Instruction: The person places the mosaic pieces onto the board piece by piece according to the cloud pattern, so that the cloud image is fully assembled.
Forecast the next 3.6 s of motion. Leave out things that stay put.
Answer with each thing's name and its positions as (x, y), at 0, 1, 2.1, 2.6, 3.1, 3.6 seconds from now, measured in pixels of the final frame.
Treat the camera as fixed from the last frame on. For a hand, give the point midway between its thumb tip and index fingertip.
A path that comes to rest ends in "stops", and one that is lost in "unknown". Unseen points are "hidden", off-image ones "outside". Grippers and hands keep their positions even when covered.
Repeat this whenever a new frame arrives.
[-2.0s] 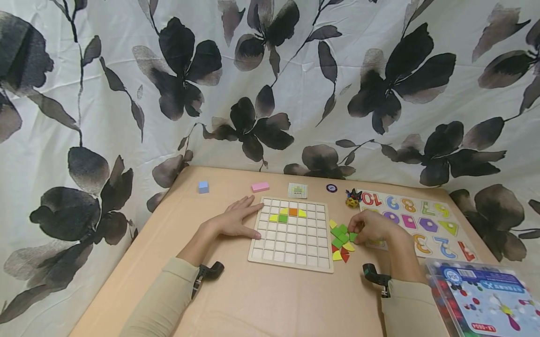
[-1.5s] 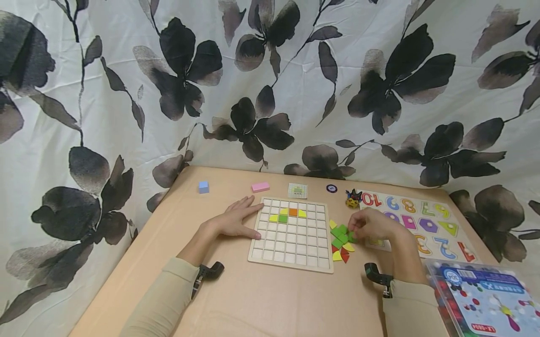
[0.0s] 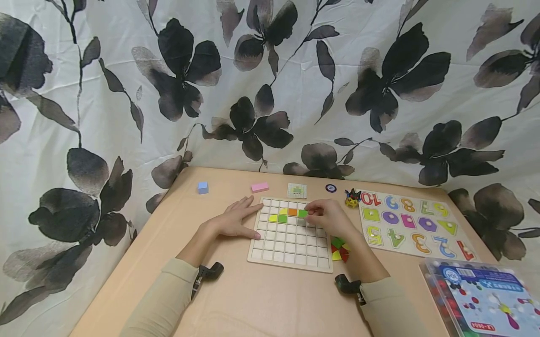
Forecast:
green square tile: (303, 213) (292, 219) stops
right hand: (303, 216) (292, 220) (297, 210) (317, 204) (336, 211) (341, 223)

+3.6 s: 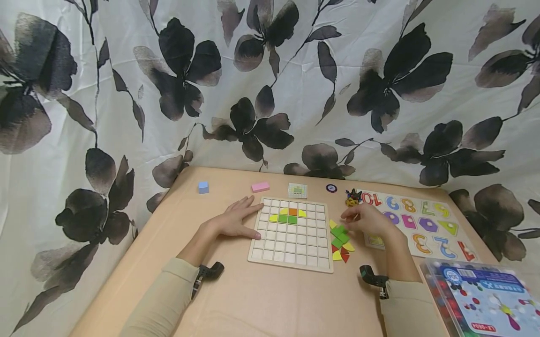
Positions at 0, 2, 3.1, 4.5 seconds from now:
green square tile: (343, 228) (339, 222) (312, 214) (302, 221)
right hand: (342, 224) (339, 219) (312, 215) (300, 222)

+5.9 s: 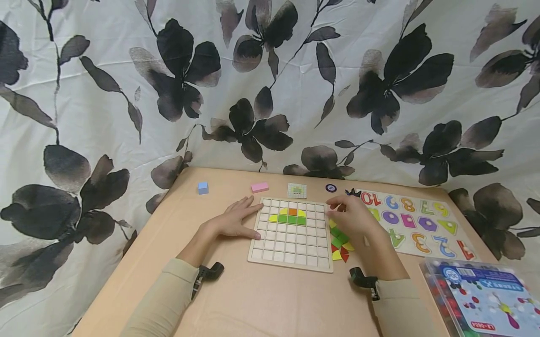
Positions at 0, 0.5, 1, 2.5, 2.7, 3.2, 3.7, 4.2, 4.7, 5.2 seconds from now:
yellow triangle tile: (332, 225) (332, 225) (330, 227) (317, 218) (312, 220) (309, 224) stops
right hand: (326, 209) (327, 220) (327, 227) (317, 217) (313, 219) (308, 223) (308, 227) (307, 228) (307, 226) (316, 217)

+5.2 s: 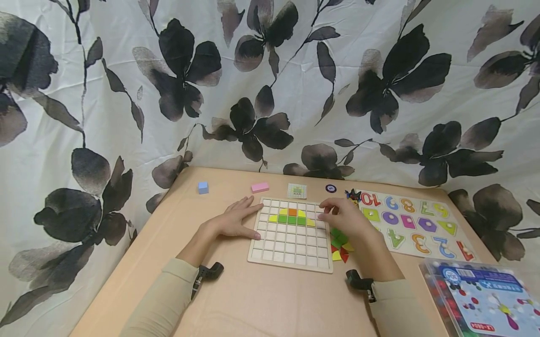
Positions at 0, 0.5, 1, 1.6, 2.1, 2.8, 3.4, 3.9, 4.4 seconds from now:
yellow triangle tile: (348, 247) (348, 247) (348, 247) (347, 246) (347, 247) (348, 247) (341, 236) (326, 219) (308, 219)
right hand: (318, 214) (331, 214) (347, 238) (349, 249) (348, 250) (348, 250) (343, 237) (327, 220) (308, 221)

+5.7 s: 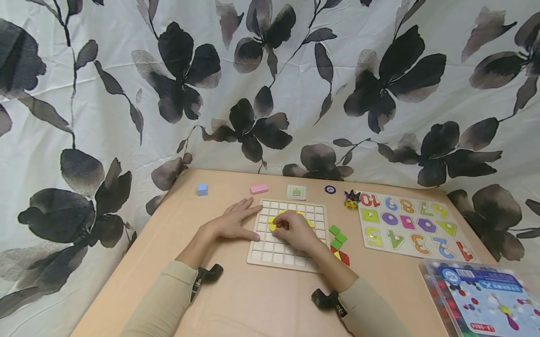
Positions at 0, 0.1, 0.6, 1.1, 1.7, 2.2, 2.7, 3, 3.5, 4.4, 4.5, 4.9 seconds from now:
right hand: (270, 230) (270, 230) (270, 230) (270, 229) (280, 215) (303, 210) (321, 212) (329, 217) (332, 228) (332, 229) (332, 228) (332, 223)

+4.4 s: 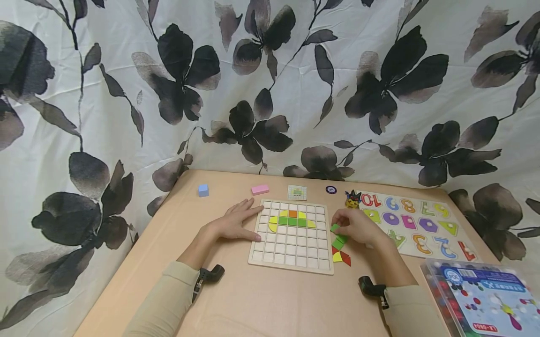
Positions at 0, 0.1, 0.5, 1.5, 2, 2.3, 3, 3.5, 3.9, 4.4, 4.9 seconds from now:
green square tile: (335, 227) (335, 227) (334, 223) (312, 212) (299, 213) (293, 215) (283, 226) stops
right hand: (333, 230) (333, 229) (334, 224) (313, 214) (299, 215) (293, 217) (282, 229) (280, 232) (280, 232) (282, 224) (296, 214)

